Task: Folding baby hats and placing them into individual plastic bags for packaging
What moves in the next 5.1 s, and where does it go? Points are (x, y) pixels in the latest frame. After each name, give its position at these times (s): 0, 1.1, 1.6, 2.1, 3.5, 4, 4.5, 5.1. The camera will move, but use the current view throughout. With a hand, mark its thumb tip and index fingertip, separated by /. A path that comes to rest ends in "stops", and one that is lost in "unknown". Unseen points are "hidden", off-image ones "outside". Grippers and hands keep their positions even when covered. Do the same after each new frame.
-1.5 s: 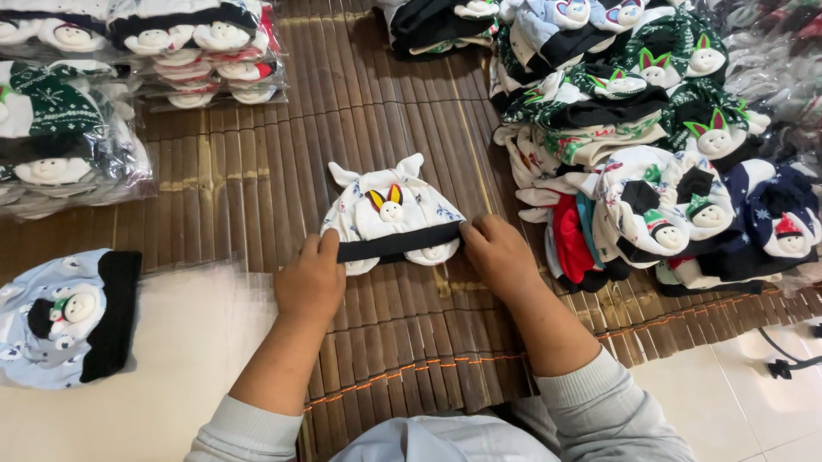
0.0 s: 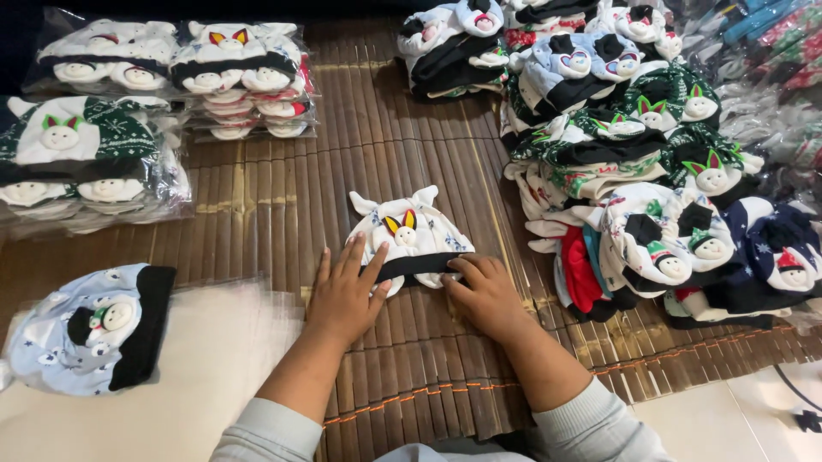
clear plastic bag: hidden hidden hidden hidden (218, 415) (243, 398) (316, 368) (313, 336)
left hand: (390, 281)/(385, 243) (369, 276)/(379, 243) (370, 278)/(376, 243) (369, 277)/(374, 242) (230, 389)/(226, 380) (203, 374)/(183, 344) (298, 359)/(252, 327) (307, 338)/(286, 290)
right hand: (444, 284)/(442, 278) (434, 297)/(430, 284) (382, 303)/(387, 299) (385, 294)/(386, 258) (292, 381)/(271, 324) (306, 335)/(288, 341) (395, 302)/(381, 297) (446, 255)/(479, 252)

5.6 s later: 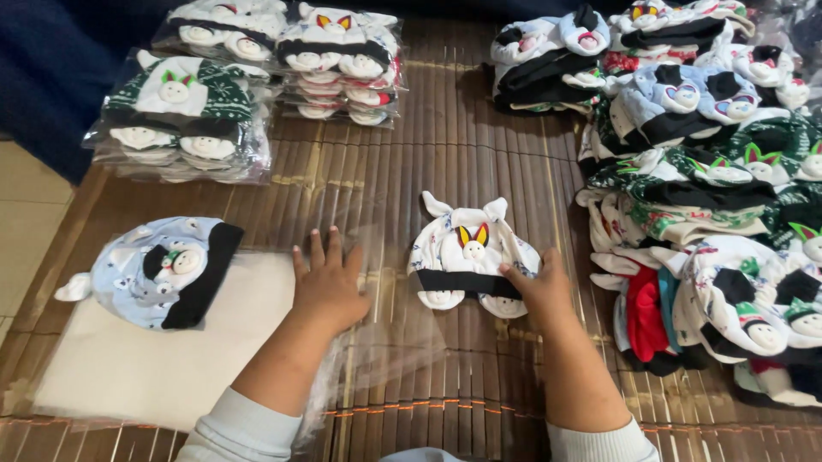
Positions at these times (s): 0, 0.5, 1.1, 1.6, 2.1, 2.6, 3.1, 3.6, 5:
white bunny baby hat with matching booties: (474, 257) (490, 262) (489, 261) (494, 260) (495, 255) (495, 262) (480, 255) stops
clear plastic bag: (353, 302) (359, 290) (354, 286) (357, 276) stops
left hand: (360, 296)/(354, 253) (384, 271)/(370, 247) (416, 285)/(430, 252) (443, 269)/(471, 258) (443, 282)/(478, 276) (485, 298)/(490, 298) (501, 305)/(496, 291) (486, 297)/(489, 274) (479, 243)/(478, 216)
right hand: (501, 266)/(532, 265) (516, 267)/(544, 263) (511, 273)/(539, 263) (518, 275)/(547, 261) (513, 282)/(542, 263) (517, 282)/(536, 251) (522, 263)/(520, 225) (488, 294)/(492, 259) (491, 310)/(482, 268)

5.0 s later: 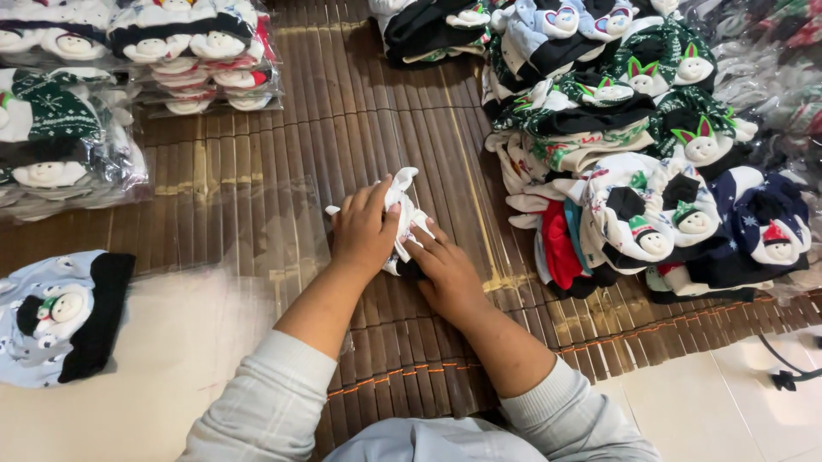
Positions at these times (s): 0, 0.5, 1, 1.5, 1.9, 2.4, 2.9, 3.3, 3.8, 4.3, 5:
white bunny baby hat with matching booties: (396, 225) (395, 224) (399, 224) (412, 216) (409, 217) stops
clear plastic bag: (276, 269) (275, 275) (291, 251) (327, 225) (338, 217) (341, 214) (335, 225) (333, 220) (327, 214) stops
left hand: (396, 211)/(390, 183) (341, 307)/(299, 275) (362, 285)/(326, 248) (393, 250)/(354, 214) (395, 252)/(359, 210) (375, 293)/(348, 238) (343, 308)/(332, 287) (333, 292)/(330, 292) (334, 281)/(344, 279) (335, 302)/(351, 313) (333, 302)/(337, 309)
right hand: (421, 276)/(400, 238) (422, 274)/(409, 237) (423, 269)/(413, 232) (435, 264)/(432, 224) (433, 263)/(432, 230) stops

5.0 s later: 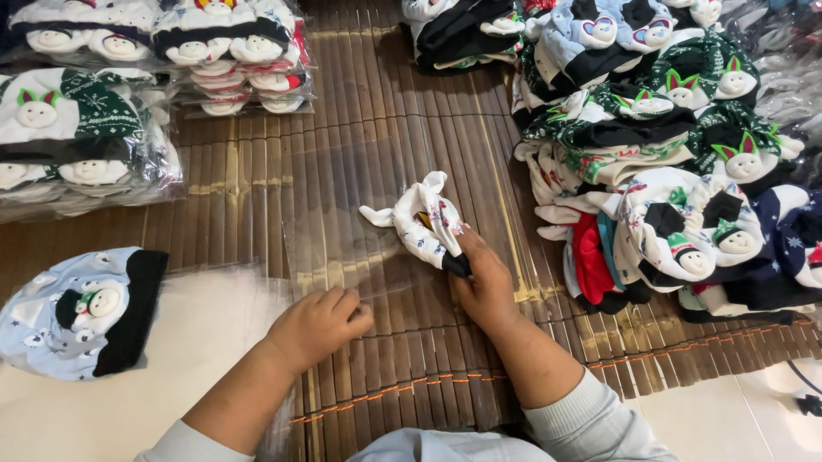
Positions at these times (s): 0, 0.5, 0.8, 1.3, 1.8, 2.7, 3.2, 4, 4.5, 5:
white bunny baby hat with matching booties: (428, 223) (429, 223) (431, 221) (436, 222) (370, 308) (398, 296) (400, 288) (412, 301) (429, 293) (438, 269)
clear plastic bag: (353, 218) (350, 210) (349, 207) (354, 210) (354, 210) (349, 207) (336, 210) (329, 221) (352, 221) (350, 209)
left hand: (354, 304)/(358, 311) (340, 290)/(346, 284) (340, 287)/(345, 280) (349, 288)/(350, 273) (330, 253)/(341, 250) (358, 277)/(360, 252) (353, 282)/(370, 259) (369, 273)/(375, 253) (391, 298)/(410, 262) (407, 300)/(410, 253)
right hand: (452, 264)/(452, 231) (447, 264)/(454, 231) (450, 264)/(458, 230) (456, 261)/(466, 230) (430, 338)/(410, 299) (438, 312)/(430, 273) (439, 308)/(427, 271) (457, 313)/(437, 279) (467, 307)/(457, 271) (462, 284)/(467, 251)

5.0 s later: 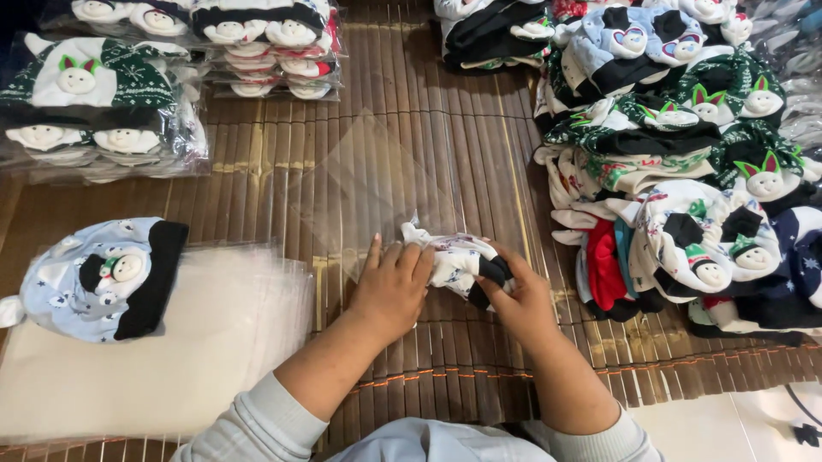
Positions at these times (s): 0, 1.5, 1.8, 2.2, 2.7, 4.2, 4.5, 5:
white bunny baby hat with matching booties: (455, 264) (425, 267) (422, 270) (426, 264) (435, 246) (424, 229) (426, 232) (430, 234)
clear plastic bag: (372, 199) (364, 190) (363, 204) (375, 201) (387, 207) (410, 223) (416, 232) (424, 232)
left hand: (421, 293)/(429, 247) (422, 259)/(450, 236) (404, 258)/(394, 210) (422, 267)/(436, 228) (450, 277)/(461, 240) (431, 282)/(426, 248) (423, 283)/(423, 239) (435, 297)/(457, 256)
right hand: (478, 281)/(486, 248) (452, 310)/(440, 278) (456, 314)/(433, 291) (456, 305)/(436, 278) (460, 284)/(473, 250) (426, 291)/(471, 224) (432, 290)/(439, 264) (438, 301)/(431, 271)

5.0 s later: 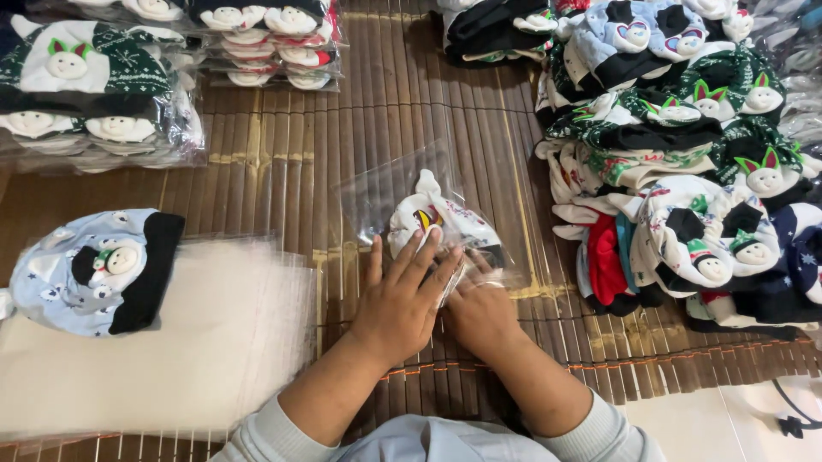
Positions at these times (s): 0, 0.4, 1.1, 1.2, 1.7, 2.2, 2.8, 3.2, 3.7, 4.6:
white bunny baby hat with matching booties: (434, 227) (421, 221) (396, 214) (393, 213) (383, 208) (388, 211) (384, 209) (391, 209) (398, 223) (403, 232)
clear plastic bag: (428, 225) (411, 219) (391, 212) (388, 213) (380, 211) (386, 215) (388, 226) (391, 222) (398, 237) (402, 242)
left hand: (439, 289)/(462, 248) (446, 302)/(465, 262) (468, 283)/(470, 260) (462, 282)/(464, 255) (457, 290)/(461, 257) (448, 291)/(458, 260) (400, 283)/(402, 241) (346, 209)/(323, 204) (364, 244)/(326, 199) (334, 166)/(318, 155)
right hand: (440, 294)/(434, 264) (415, 292)/(409, 249) (378, 277)/(371, 239) (378, 274)/(371, 238) (386, 259)/(362, 237) (390, 268)/(379, 236) (430, 351)/(413, 332) (455, 217)/(460, 209) (445, 246)/(458, 225) (458, 163)/(461, 166)

